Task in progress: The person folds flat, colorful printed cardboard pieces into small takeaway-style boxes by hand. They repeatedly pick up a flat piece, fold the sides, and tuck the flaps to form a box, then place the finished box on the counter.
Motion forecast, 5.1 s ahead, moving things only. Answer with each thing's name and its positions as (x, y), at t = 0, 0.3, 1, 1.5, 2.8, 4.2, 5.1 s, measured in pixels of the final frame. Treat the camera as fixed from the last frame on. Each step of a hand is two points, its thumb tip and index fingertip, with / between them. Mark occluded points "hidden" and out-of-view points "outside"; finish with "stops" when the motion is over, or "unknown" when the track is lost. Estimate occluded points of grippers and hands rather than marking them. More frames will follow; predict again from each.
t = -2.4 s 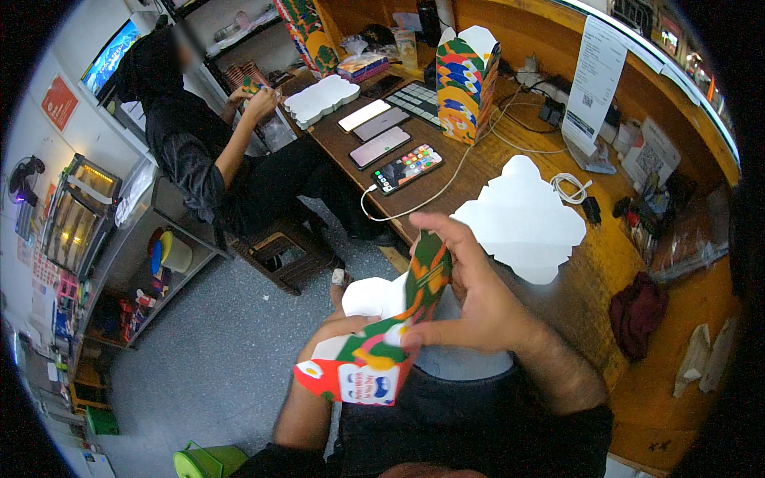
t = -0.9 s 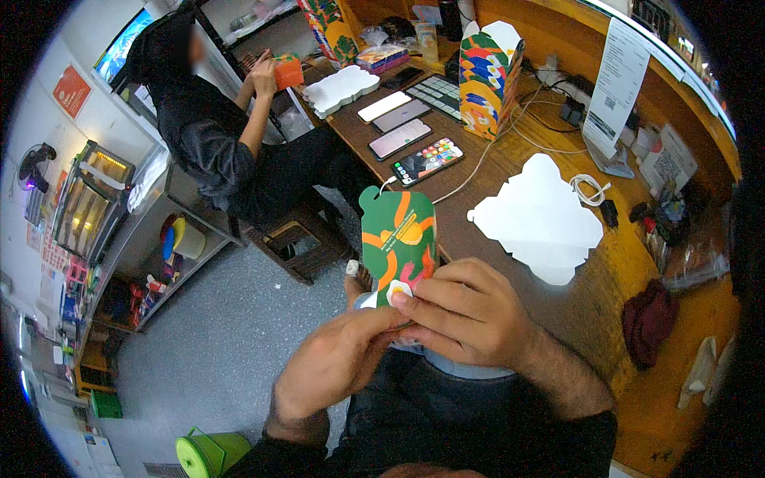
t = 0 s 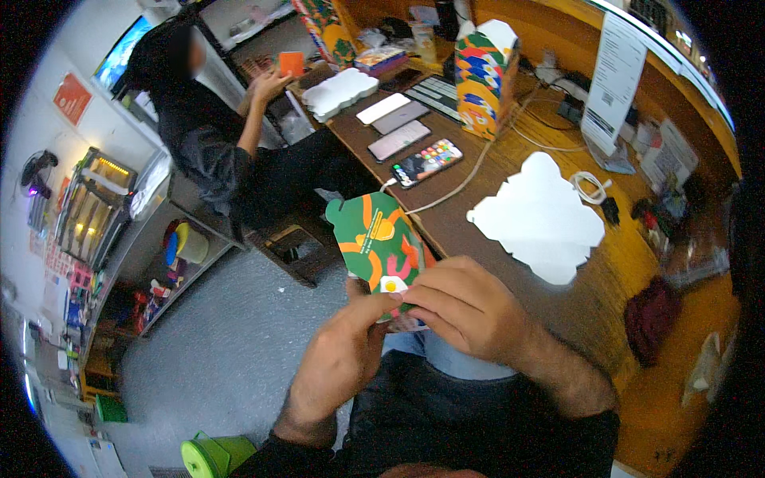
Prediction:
colorful printed cardboard takeaway box: (382, 263) (396, 271) (366, 272) (389, 268) (363, 323) (357, 301) (350, 300)
left hand: (392, 325)/(397, 305) (412, 325)/(413, 296) (395, 319)/(392, 295) (427, 327)/(422, 281) (346, 317)/(372, 305) (385, 339)/(369, 300) (384, 345)/(371, 301)
right hand: (419, 317)/(414, 292) (436, 306)/(431, 295) (430, 288)/(424, 283) (442, 280)/(438, 276) (405, 351)/(395, 347) (409, 338)/(419, 329) (401, 318)/(417, 287)

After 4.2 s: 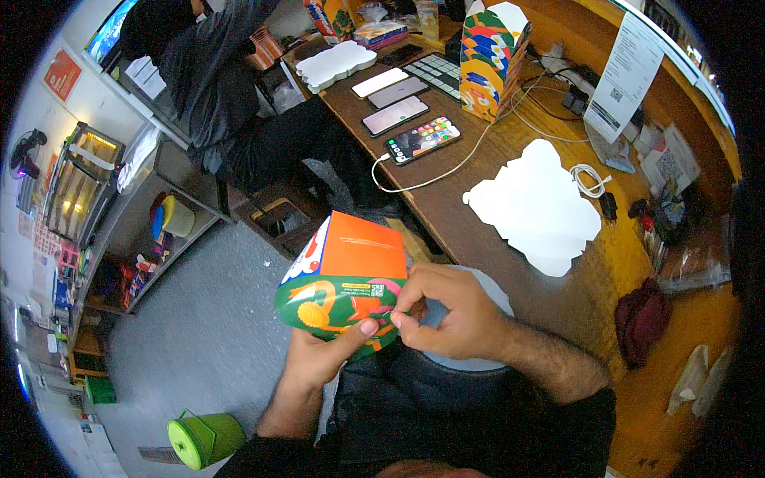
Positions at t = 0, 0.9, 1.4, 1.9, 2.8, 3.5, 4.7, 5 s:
colorful printed cardboard takeaway box: (344, 284) (337, 283) (350, 262) (347, 262) (388, 298) (375, 323) (373, 331) (369, 324)
left hand: (373, 324)/(357, 283) (372, 331)/(360, 284) (385, 316)/(363, 277) (398, 308)/(380, 276) (399, 326)/(396, 287) (375, 334)/(358, 277) (378, 325)/(378, 306) (373, 321)/(377, 303)
right hand: (399, 326)/(409, 317) (390, 303)/(409, 271) (392, 324)/(417, 301) (406, 305)/(417, 305) (387, 322)/(373, 256) (395, 305)/(376, 281) (409, 323)/(400, 307) (407, 314)/(401, 300)

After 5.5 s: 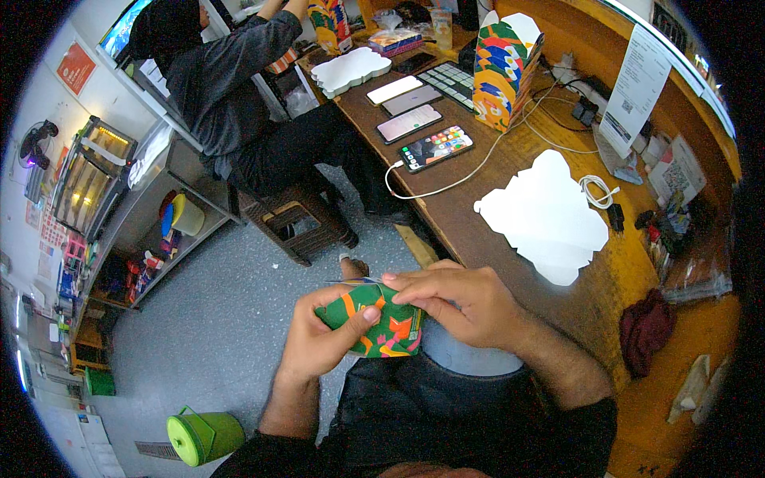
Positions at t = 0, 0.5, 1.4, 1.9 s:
colorful printed cardboard takeaway box: (373, 319) (381, 303) (375, 300) (385, 258)
left hand: (377, 311)/(374, 301) (390, 327)/(369, 310) (373, 354)/(377, 344) (369, 342)/(207, 300)
right hand: (416, 313)/(402, 296) (416, 315)/(390, 280) (398, 341)/(397, 242) (398, 330)/(439, 195)

